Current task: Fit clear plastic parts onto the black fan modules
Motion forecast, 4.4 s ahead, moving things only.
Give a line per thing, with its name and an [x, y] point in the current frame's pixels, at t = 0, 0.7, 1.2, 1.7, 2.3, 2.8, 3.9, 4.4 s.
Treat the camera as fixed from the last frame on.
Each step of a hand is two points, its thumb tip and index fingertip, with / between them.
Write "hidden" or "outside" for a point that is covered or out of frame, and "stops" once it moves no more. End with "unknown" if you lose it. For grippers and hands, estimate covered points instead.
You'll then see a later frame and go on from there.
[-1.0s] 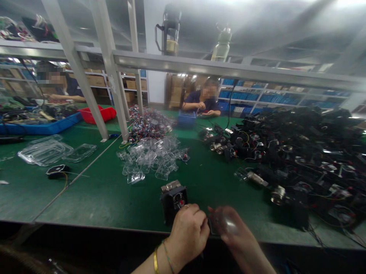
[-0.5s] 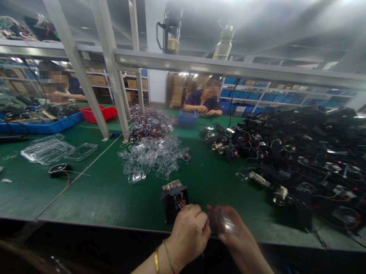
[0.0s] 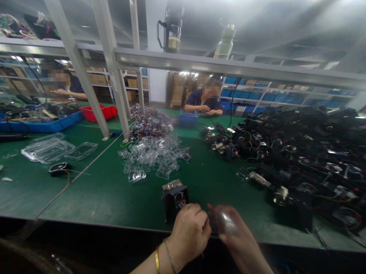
clear plastic cover: [222, 221] [219, 225] [218, 220] [216, 220] [218, 223] [216, 221] [216, 224] [215, 225]
left hand: [205, 220]/[204, 227] [202, 217]/[205, 222] [200, 214]/[204, 217] [200, 213]/[203, 218] [205, 220]/[208, 220] [197, 220]/[203, 221] [197, 217]/[202, 220] [197, 217]/[201, 221]
right hand: [223, 235]/[224, 212] [218, 236]/[219, 215] [216, 232]/[217, 210] [213, 231]/[216, 209] [218, 233]/[218, 211] [217, 230]/[218, 209] [216, 235]/[216, 213] [217, 235]/[215, 213]

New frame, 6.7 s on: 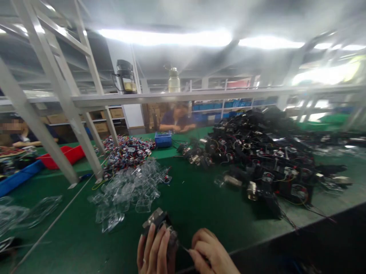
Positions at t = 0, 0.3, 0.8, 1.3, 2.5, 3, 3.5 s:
clear plastic cover: [170, 238] [166, 236] [167, 235] [166, 232] [161, 232] [162, 234] [163, 242]
left hand: [168, 244]/[169, 235] [165, 239]/[162, 231] [167, 238]/[161, 233] [166, 241]/[163, 233] [158, 239]/[148, 227] [155, 244]/[151, 228] [161, 248]/[163, 232]
right hand: [191, 251]/[195, 265] [192, 264]/outside [180, 232]/[180, 227] [176, 238]/[172, 227] [167, 240]/[161, 215] [169, 241]/[161, 213] [172, 256]/[175, 260]

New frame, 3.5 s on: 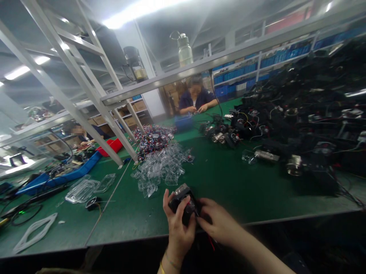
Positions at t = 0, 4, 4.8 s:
black fan module with metal fitting: [185, 204] [234, 196] [192, 194]
clear plastic cover: [189, 207] hidden [194, 196]
left hand: [188, 211]/[188, 200] [221, 207]/[218, 193] [187, 200]/[191, 194]
right hand: [198, 218]/[202, 221] [229, 202]/[250, 179] [207, 202]/[199, 195]

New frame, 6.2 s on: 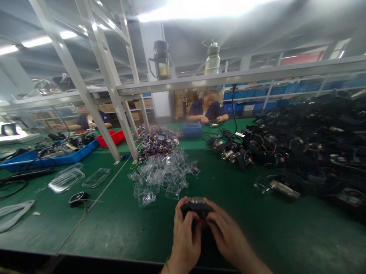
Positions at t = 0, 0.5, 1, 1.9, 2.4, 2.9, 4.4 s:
black fan module with metal fitting: [197, 215] [197, 215] [196, 216] [189, 214] [182, 217] [186, 214] [191, 216]
clear plastic cover: [200, 219] [200, 220] [201, 220] [194, 218] [186, 218] [191, 216] hidden
left hand: [193, 222]/[199, 222] [194, 221]/[200, 222] [192, 220]/[198, 221] [185, 221]/[190, 222] [167, 230]/[170, 226] [189, 256]/[194, 244] [223, 236]/[234, 223]
right hand: [211, 222]/[207, 223] [210, 219]/[206, 223] [212, 219]/[206, 221] [203, 215]/[198, 219] [200, 224]/[197, 222] [190, 224]/[194, 224] [227, 230]/[220, 234]

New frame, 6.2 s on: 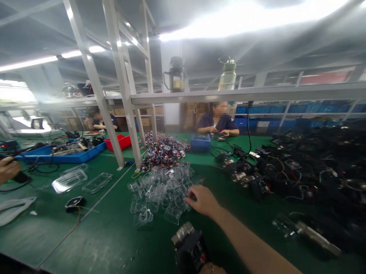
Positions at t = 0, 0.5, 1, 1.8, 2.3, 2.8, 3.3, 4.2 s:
clear plastic cover: hidden [184, 204] [217, 210] outside outside outside outside outside
right hand: [186, 199]/[189, 197] [180, 211]/[185, 194] [213, 206]/[211, 201] outside outside outside outside outside

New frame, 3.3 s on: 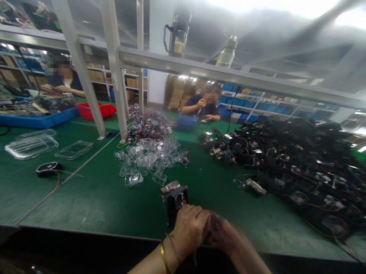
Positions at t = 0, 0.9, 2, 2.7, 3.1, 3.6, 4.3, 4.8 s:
left hand: [209, 216]/[208, 221] [209, 219]/[207, 223] [209, 226]/[205, 225] stops
right hand: [222, 220]/[210, 218] [225, 211]/[207, 219] [222, 212]/[208, 216] [222, 213]/[210, 218] [223, 210]/[208, 217] stops

